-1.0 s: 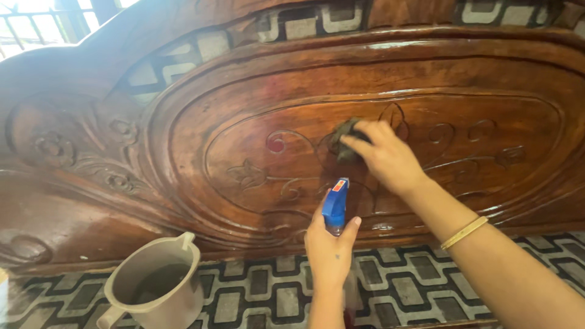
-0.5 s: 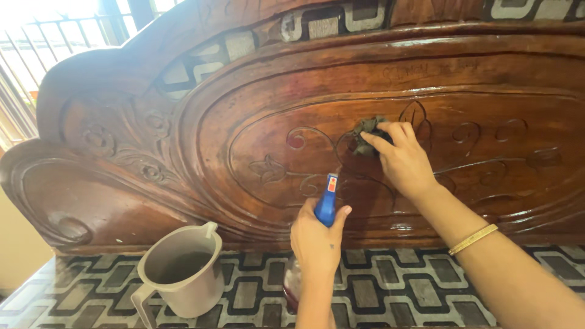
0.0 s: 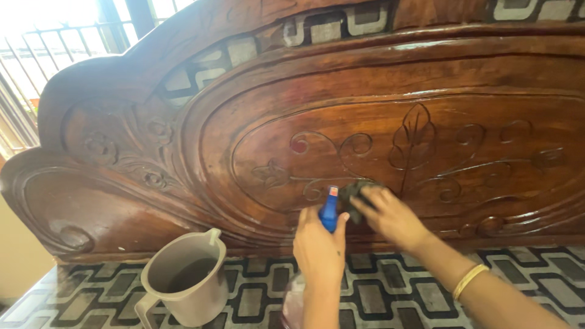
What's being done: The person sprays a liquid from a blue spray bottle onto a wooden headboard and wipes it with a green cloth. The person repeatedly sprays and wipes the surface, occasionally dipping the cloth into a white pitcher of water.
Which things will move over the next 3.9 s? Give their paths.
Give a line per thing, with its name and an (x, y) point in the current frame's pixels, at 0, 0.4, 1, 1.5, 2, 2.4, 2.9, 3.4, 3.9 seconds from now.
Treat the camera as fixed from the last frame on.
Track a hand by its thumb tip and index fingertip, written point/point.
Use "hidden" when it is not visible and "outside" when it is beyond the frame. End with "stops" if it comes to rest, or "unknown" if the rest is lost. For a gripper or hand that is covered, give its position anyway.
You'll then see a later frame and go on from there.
spray bottle with blue nozzle: (327, 222) (326, 220) (321, 220) (300, 223) (294, 224) (296, 223) (280, 227) (265, 224) (269, 228)
dark green cloth: (360, 196) (357, 210) (352, 205) (302, 168) (345, 137) (301, 109) (329, 182) (271, 86) (236, 92)
left hand: (346, 214)/(321, 210) (340, 210)/(317, 210) (337, 215)/(313, 195) (314, 211)/(283, 193) (310, 209)/(269, 190) (310, 212)/(271, 187) (297, 213)/(253, 190) (281, 212)/(237, 192) (284, 214)/(239, 191)
right hand: (374, 227)/(353, 197) (365, 238)/(344, 217) (368, 239)/(340, 213) (312, 183)/(300, 158) (355, 152)/(357, 117) (315, 112)/(297, 82) (335, 196)/(330, 168) (282, 103)/(269, 65) (250, 103)/(215, 83)

